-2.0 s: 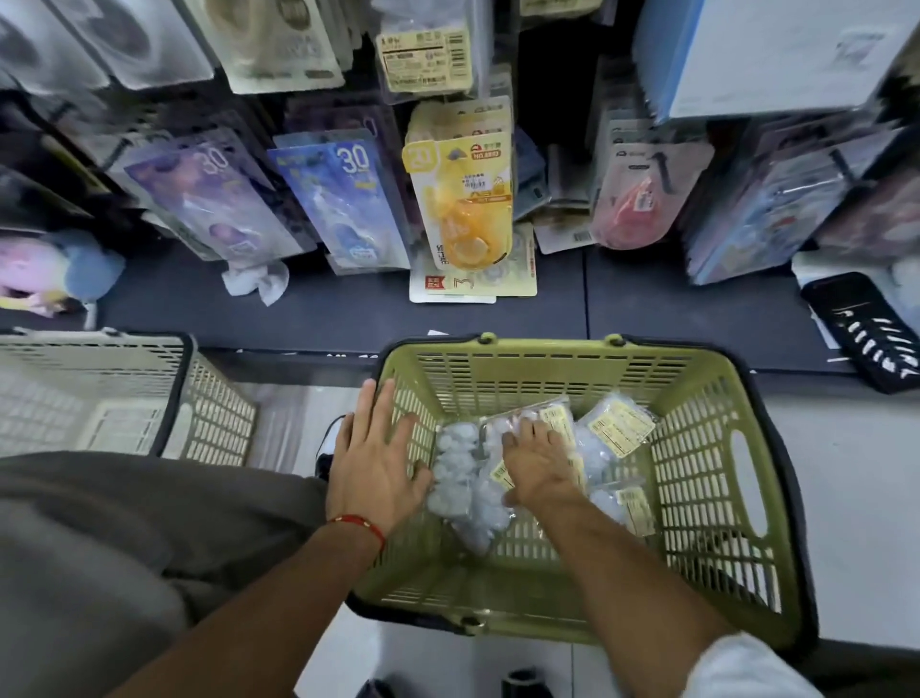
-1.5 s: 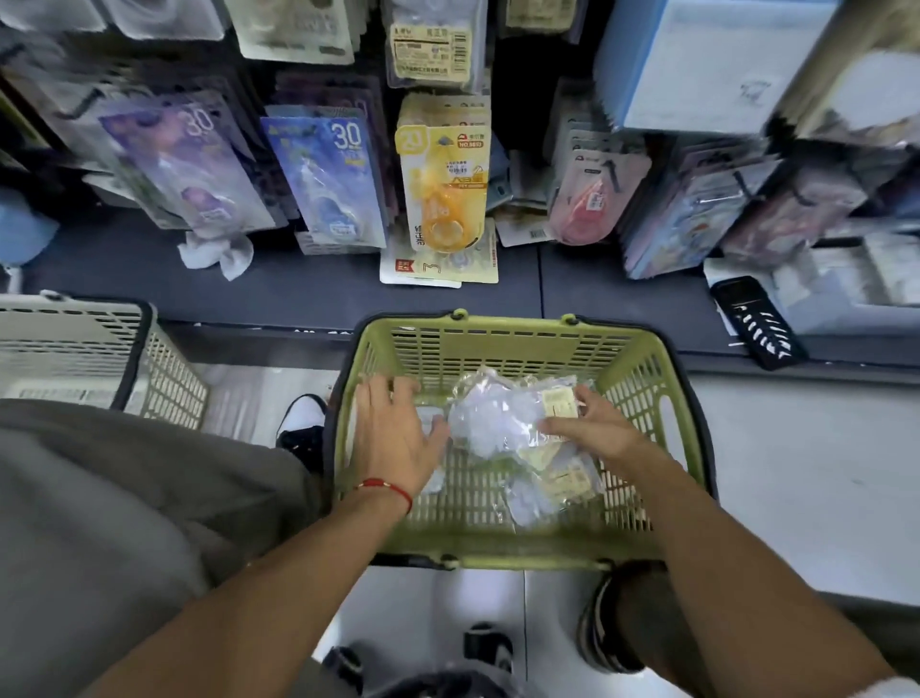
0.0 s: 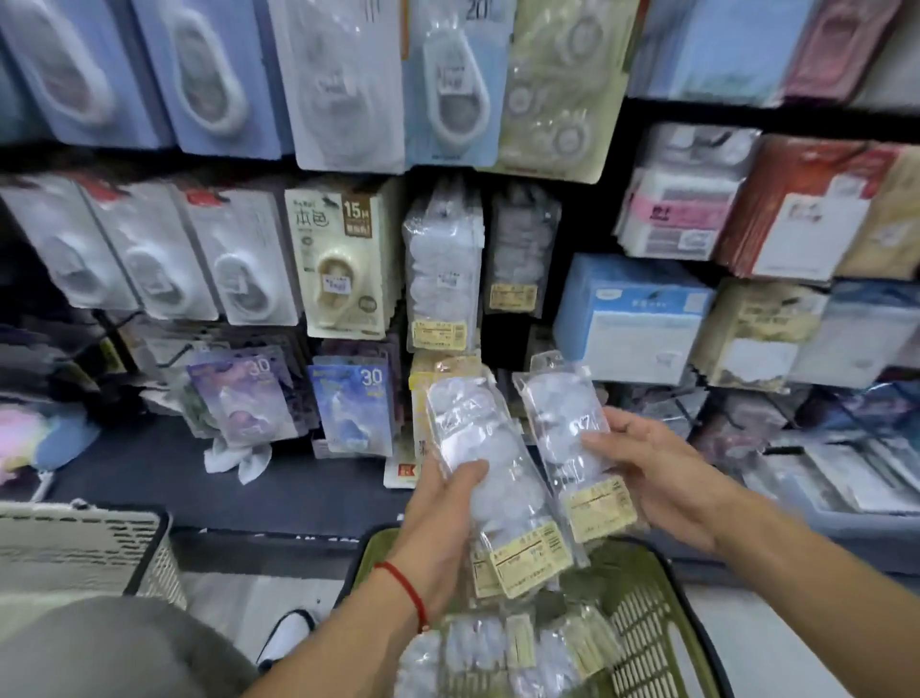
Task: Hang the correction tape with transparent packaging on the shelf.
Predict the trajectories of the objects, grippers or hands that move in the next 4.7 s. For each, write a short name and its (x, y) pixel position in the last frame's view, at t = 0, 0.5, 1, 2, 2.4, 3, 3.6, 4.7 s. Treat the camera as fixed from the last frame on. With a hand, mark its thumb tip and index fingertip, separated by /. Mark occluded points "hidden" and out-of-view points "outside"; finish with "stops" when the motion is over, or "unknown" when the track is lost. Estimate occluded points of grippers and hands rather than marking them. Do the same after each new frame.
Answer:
clear correction tape pack with yellow label: (574, 449) (552, 299) (542, 295) (551, 298) (549, 298) (529, 226) hidden hidden
clear correction tape pack with yellow label: (493, 482) (445, 352) (432, 342) (449, 315) (449, 327) (485, 327) (556, 294) hidden
clear correction tape pack with yellow label: hidden hidden hidden hidden hidden (436, 302) (448, 342) (527, 321)
left hand: (488, 467)/(480, 446) (438, 310)/(423, 250) (436, 302)/(408, 239) (440, 312)/(416, 255) (440, 326)/(404, 251) (479, 328)/(452, 292) (448, 326)/(442, 295) (491, 359)/(490, 319)
right hand: (576, 444)/(557, 428) (565, 284)/(551, 277) (560, 272)/(550, 268) (558, 304)/(568, 298) (559, 293)/(565, 287) (490, 344)/(494, 347) (568, 292)/(563, 306) (550, 304)/(542, 328)

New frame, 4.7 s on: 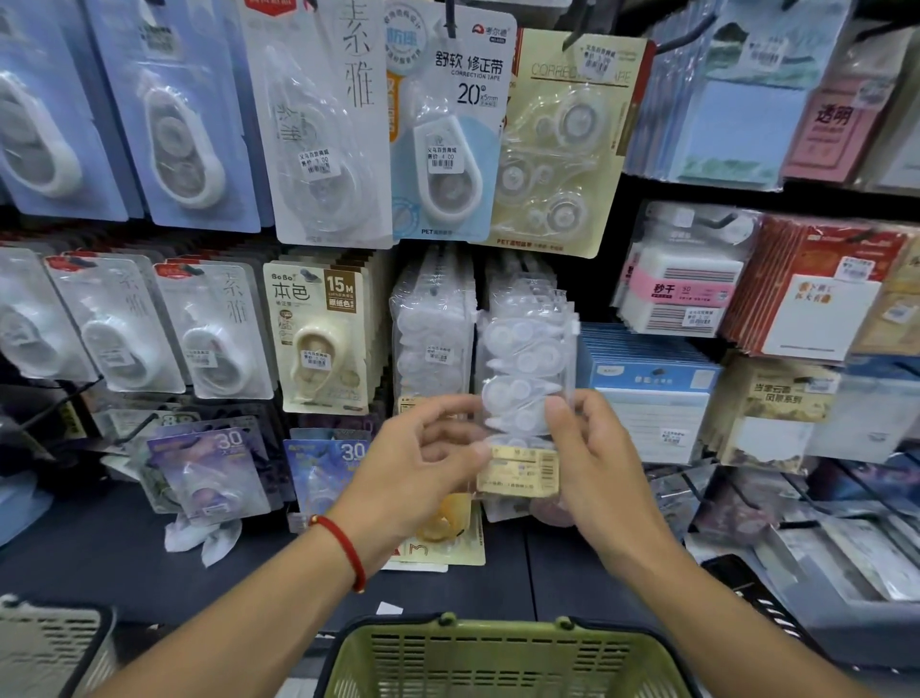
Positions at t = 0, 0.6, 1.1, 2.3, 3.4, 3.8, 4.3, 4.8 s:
clear correction tape pack with yellow label: (523, 403) (540, 387) (522, 380) stops
left hand: (484, 452)/(483, 406) (494, 459)/(496, 407) (479, 458)/(478, 414) outside outside outside outside outside/(308, 691)
right hand: (549, 394)/(540, 419) (572, 369)/(558, 406) (561, 401)/(574, 362) outside outside outside outside outside

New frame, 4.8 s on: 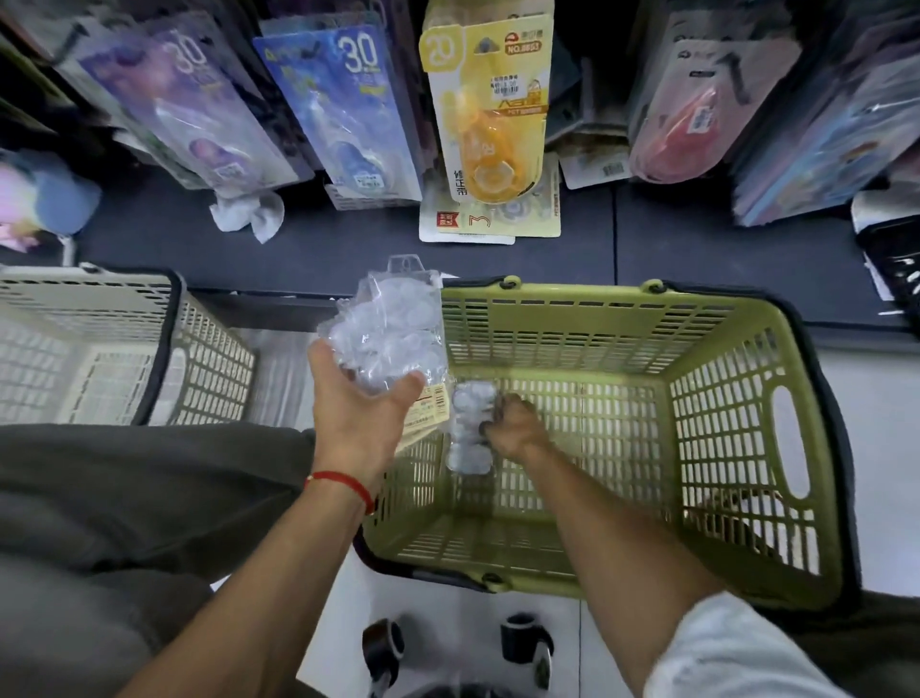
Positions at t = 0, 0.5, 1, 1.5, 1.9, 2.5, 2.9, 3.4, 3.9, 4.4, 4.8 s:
clear correction tape pack with yellow label: (471, 427) (457, 463) (539, 334) outside outside outside hidden hidden hidden hidden hidden
clear correction tape pack with yellow label: hidden hidden (474, 326) outside outside outside outside outside outside outside outside
clear correction tape pack with yellow label: (400, 353) (397, 369) hidden hidden hidden hidden hidden hidden hidden hidden outside
left hand: (420, 371)/(364, 337) (413, 387)/(362, 359) (478, 345)/(431, 300) outside unknown
right hand: (482, 424)/(494, 411) (451, 449)/(465, 423) (532, 294)/(533, 230) outside outside outside outside outside outside outside outside

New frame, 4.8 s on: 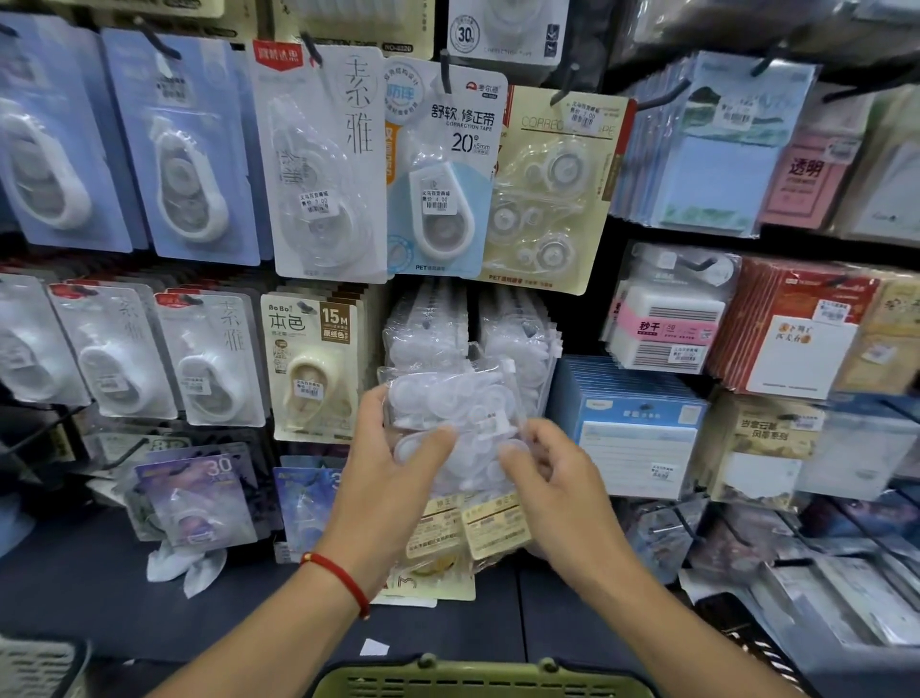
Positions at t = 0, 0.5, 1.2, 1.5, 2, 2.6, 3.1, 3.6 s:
clear correction tape pack with yellow label: (482, 458) (526, 428) (522, 347) hidden hidden hidden hidden hidden
clear correction tape pack with yellow label: (420, 461) (424, 449) (499, 443) (525, 423) (523, 420) (529, 437) (516, 418) (515, 415)
left hand: (459, 432)/(428, 390) (429, 448)/(407, 385) (483, 468)/(458, 395) (488, 485)/(481, 399) (480, 482)/(488, 401) (467, 490)/(494, 424) (471, 477)/(484, 401) (477, 473)/(481, 404)
right hand: (503, 441)/(494, 449) (544, 415)/(534, 425) (513, 426)/(515, 445) (541, 401)/(544, 425) (556, 360)/(550, 401) (586, 337)/(573, 370) (555, 326)/(548, 334) (557, 329)/(558, 323)

